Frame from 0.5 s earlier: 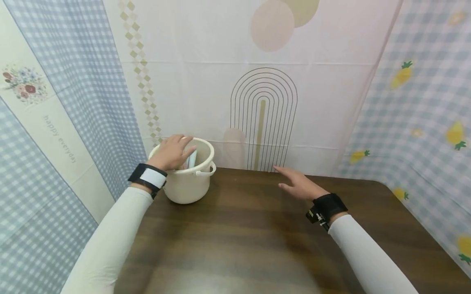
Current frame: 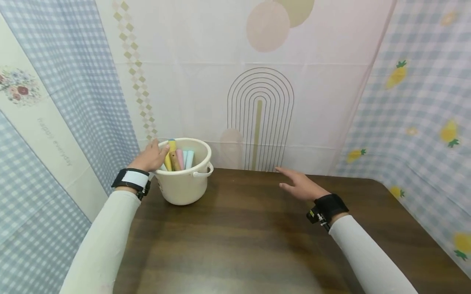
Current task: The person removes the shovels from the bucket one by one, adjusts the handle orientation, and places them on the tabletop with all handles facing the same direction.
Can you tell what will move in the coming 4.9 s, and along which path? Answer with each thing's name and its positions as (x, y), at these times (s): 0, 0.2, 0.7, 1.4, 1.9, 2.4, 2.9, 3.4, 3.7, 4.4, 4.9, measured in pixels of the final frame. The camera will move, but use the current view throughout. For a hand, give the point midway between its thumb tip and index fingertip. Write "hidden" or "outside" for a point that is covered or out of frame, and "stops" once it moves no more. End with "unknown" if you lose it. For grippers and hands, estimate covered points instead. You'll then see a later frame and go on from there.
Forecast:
cream plastic bucket: (183, 173) (183, 173) (188, 173) (202, 173) (212, 173) (224, 173) (236, 173) (246, 173) (250, 173) (258, 173) (261, 173)
left hand: (164, 142) (163, 144) (165, 148) (179, 146) (192, 147) (204, 147) (217, 146) (227, 146) (232, 145) (240, 144) (242, 143)
right hand: (279, 176) (278, 176) (277, 180) (282, 180) (284, 182) (285, 184) unknown

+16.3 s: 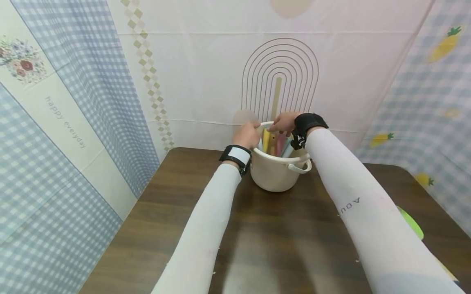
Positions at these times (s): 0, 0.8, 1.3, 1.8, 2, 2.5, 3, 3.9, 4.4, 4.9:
purple shovel with pink handle: (280, 145) (280, 146) (280, 146) (282, 143) (284, 141) (288, 132) (294, 125) (339, 130) (381, 186) (401, 238)
right hand: (272, 131) (283, 137) (284, 135) (289, 124) (291, 119) (296, 105) (305, 94) (359, 91) (399, 155) (422, 208)

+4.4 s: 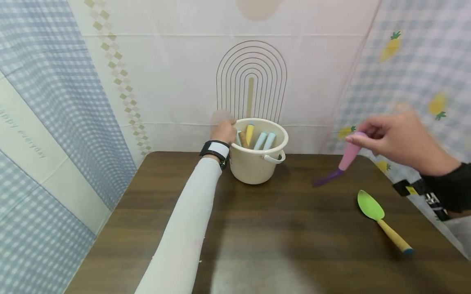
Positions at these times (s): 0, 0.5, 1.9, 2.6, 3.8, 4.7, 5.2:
purple shovel with pink handle: (341, 170) (360, 213) (370, 228) (350, 218) (346, 222) stops
right hand: (354, 142) (375, 186) (393, 216) (369, 232) (359, 247) (351, 187) (310, 143)

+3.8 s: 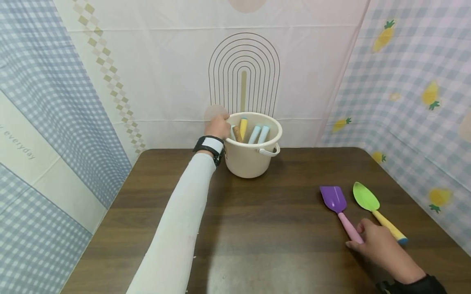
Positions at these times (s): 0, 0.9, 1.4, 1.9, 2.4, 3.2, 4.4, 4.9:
wide green shovel with yellow handle: (243, 129) (243, 129) (243, 129) (243, 129) (243, 129) (243, 132) (253, 126) (260, 123)
right hand: (354, 239) (345, 180) (304, 137) (266, 120) (250, 118) (239, 125) (257, 109) (263, 100)

